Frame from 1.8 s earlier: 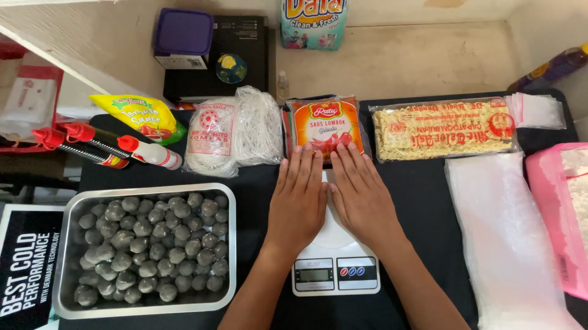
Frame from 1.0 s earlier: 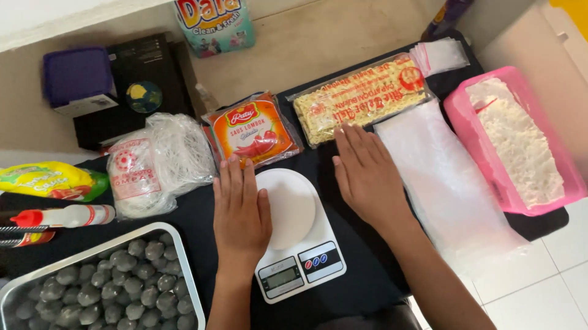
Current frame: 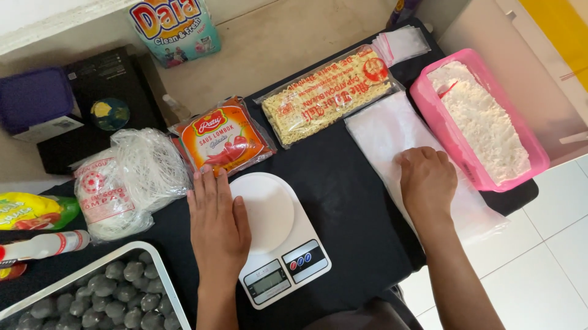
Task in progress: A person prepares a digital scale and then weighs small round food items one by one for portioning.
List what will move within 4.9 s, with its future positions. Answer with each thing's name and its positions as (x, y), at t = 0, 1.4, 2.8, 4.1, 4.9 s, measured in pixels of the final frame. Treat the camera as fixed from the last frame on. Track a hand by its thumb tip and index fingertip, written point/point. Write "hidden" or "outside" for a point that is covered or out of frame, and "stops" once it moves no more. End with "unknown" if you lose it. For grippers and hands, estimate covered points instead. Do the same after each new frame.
clear plastic bag: (413, 165) (368, 138) (212, 203) (158, 261) (228, 192)
left hand: (238, 199)/(221, 171) (235, 209)/(232, 188) (235, 261)/(245, 243) (109, 254)/(170, 200) (239, 244)/(210, 206)
right hand: (405, 158)/(405, 160) (373, 149)/(357, 145) (245, 112)/(222, 120) (240, 221)/(204, 199) (266, 105)/(244, 98)

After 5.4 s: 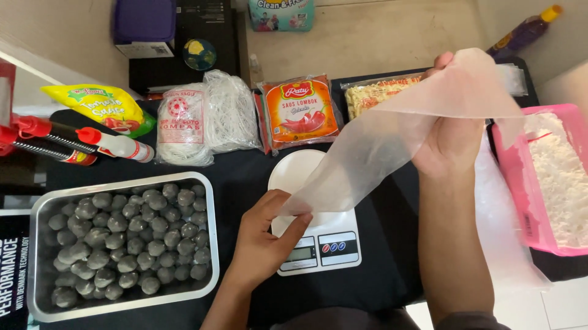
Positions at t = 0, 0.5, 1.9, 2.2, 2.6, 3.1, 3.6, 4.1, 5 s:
clear plastic bag: (395, 133) (378, 138) (340, 174) (326, 263) (328, 219) (316, 172) (295, 143) (300, 146) (301, 137)
left hand: (308, 215)/(309, 209) (293, 198)/(295, 198) (319, 218)/(316, 224) (314, 230)/(315, 233) (236, 198)/(291, 219) (303, 191)/(307, 170) (286, 183)/(288, 168) (253, 173)/(248, 155) (289, 182)/(265, 160)
right hand: (458, 70)/(449, 59) (422, 93)/(411, 70) (383, 83)/(381, 83) (302, 221)/(278, 202) (346, 152)/(355, 156) (341, 130)/(336, 149) (335, 141)/(346, 127) (339, 172)/(338, 147) (340, 180)/(345, 166)

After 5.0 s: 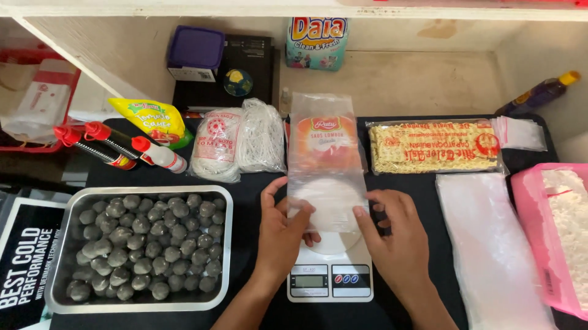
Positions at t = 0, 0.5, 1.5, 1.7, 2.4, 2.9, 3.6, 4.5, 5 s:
clear plastic bag: (325, 165) (327, 176) (321, 154) (329, 157) (327, 157) (330, 166) (341, 177) (339, 168) (341, 166)
left hand: (309, 206)/(288, 183) (310, 216)/(287, 187) (305, 199)/(304, 188) (304, 192)/(299, 192) (310, 196)/(312, 194) (312, 207)/(314, 205) (318, 219)/(308, 228) (317, 198)/(302, 204) (304, 194)/(310, 191)
right hand: (359, 210)/(364, 198) (344, 234)/(344, 226) (359, 198)/(356, 187) (360, 198)/(361, 191) (354, 197)/(351, 195) (368, 203)/(370, 209) (363, 205)/(366, 214) (349, 203)/(363, 206) (358, 202)/(361, 216)

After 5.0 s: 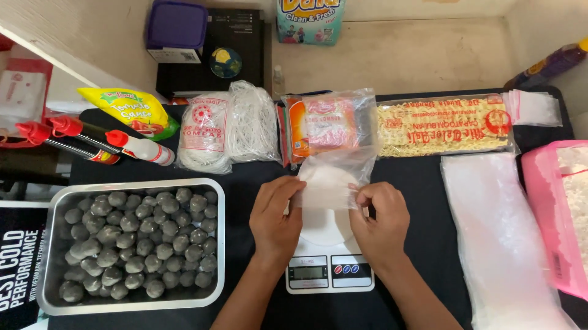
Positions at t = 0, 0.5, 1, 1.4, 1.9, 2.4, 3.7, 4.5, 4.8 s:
clear plastic bag: (336, 154) (336, 154) (335, 150) (333, 151) (321, 161) (319, 159) (320, 161) (325, 174) (325, 172)
left hand: (297, 186)/(303, 184) (300, 191)/(303, 206) (305, 188)/(306, 173) (304, 193)/(308, 181) (300, 196)/(293, 211) (289, 194)/(298, 214) (305, 204)/(303, 197) (324, 217)/(301, 213) (302, 215)/(303, 191)
right hand: (356, 191)/(360, 207) (361, 195)/(360, 207) (368, 191)/(370, 193) (363, 190)/(365, 188) (343, 198)/(358, 207) (352, 190)/(362, 204) (356, 190)/(348, 194) (339, 215)/(354, 196) (343, 205)/(355, 195)

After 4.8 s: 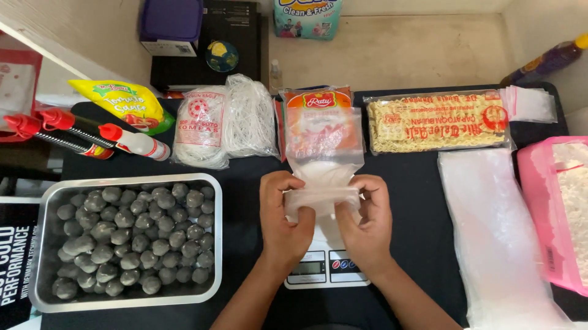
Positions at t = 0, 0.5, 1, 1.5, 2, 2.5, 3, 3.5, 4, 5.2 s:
clear plastic bag: (323, 167) (323, 156) (325, 154) (347, 179) (334, 160) (321, 146) (331, 169) (337, 192) (330, 191) (315, 172)
left hand: (300, 210)/(300, 185) (298, 184)/(283, 194) (308, 200)/(308, 182) (304, 201)/(317, 190) (286, 188)/(285, 172) (286, 190)/(286, 188) (299, 192)/(297, 184) (314, 210)/(317, 216) (333, 221)/(320, 206) (301, 190)/(289, 217)
right hand: (341, 199)/(353, 190) (357, 190)/(368, 198) (359, 193)/(367, 196) (376, 168)/(349, 160) (399, 172)/(381, 153) (352, 190)/(350, 183) (344, 192)/(341, 187) (378, 190)/(368, 197) (378, 186)/(366, 197) (351, 195)/(359, 211)

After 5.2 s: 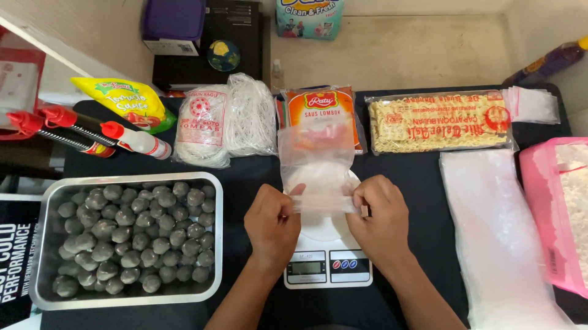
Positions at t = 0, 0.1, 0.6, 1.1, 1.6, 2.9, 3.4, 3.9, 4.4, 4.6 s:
clear plastic bag: (318, 171) (321, 165) (330, 165) (331, 201) (330, 197) (326, 172) (332, 165) (340, 202) (341, 205) (328, 198)
left hand: (303, 189)/(291, 215) (307, 187)/(289, 208) (288, 182)/(281, 175) (321, 211)/(326, 214) (305, 201)/(309, 217) (289, 186)/(290, 196) (310, 192)/(305, 185) (333, 213)/(331, 207) (324, 213)/(327, 215) (301, 189)/(303, 192)
right hand: (353, 195)/(361, 210) (347, 197)/(358, 207) (328, 203)/(327, 203) (368, 188)/(362, 197) (367, 196)/(372, 211) (333, 218)/(351, 203) (356, 190)/(358, 185) (379, 178)/(365, 189) (371, 189)/(366, 192) (354, 205)/(349, 220)

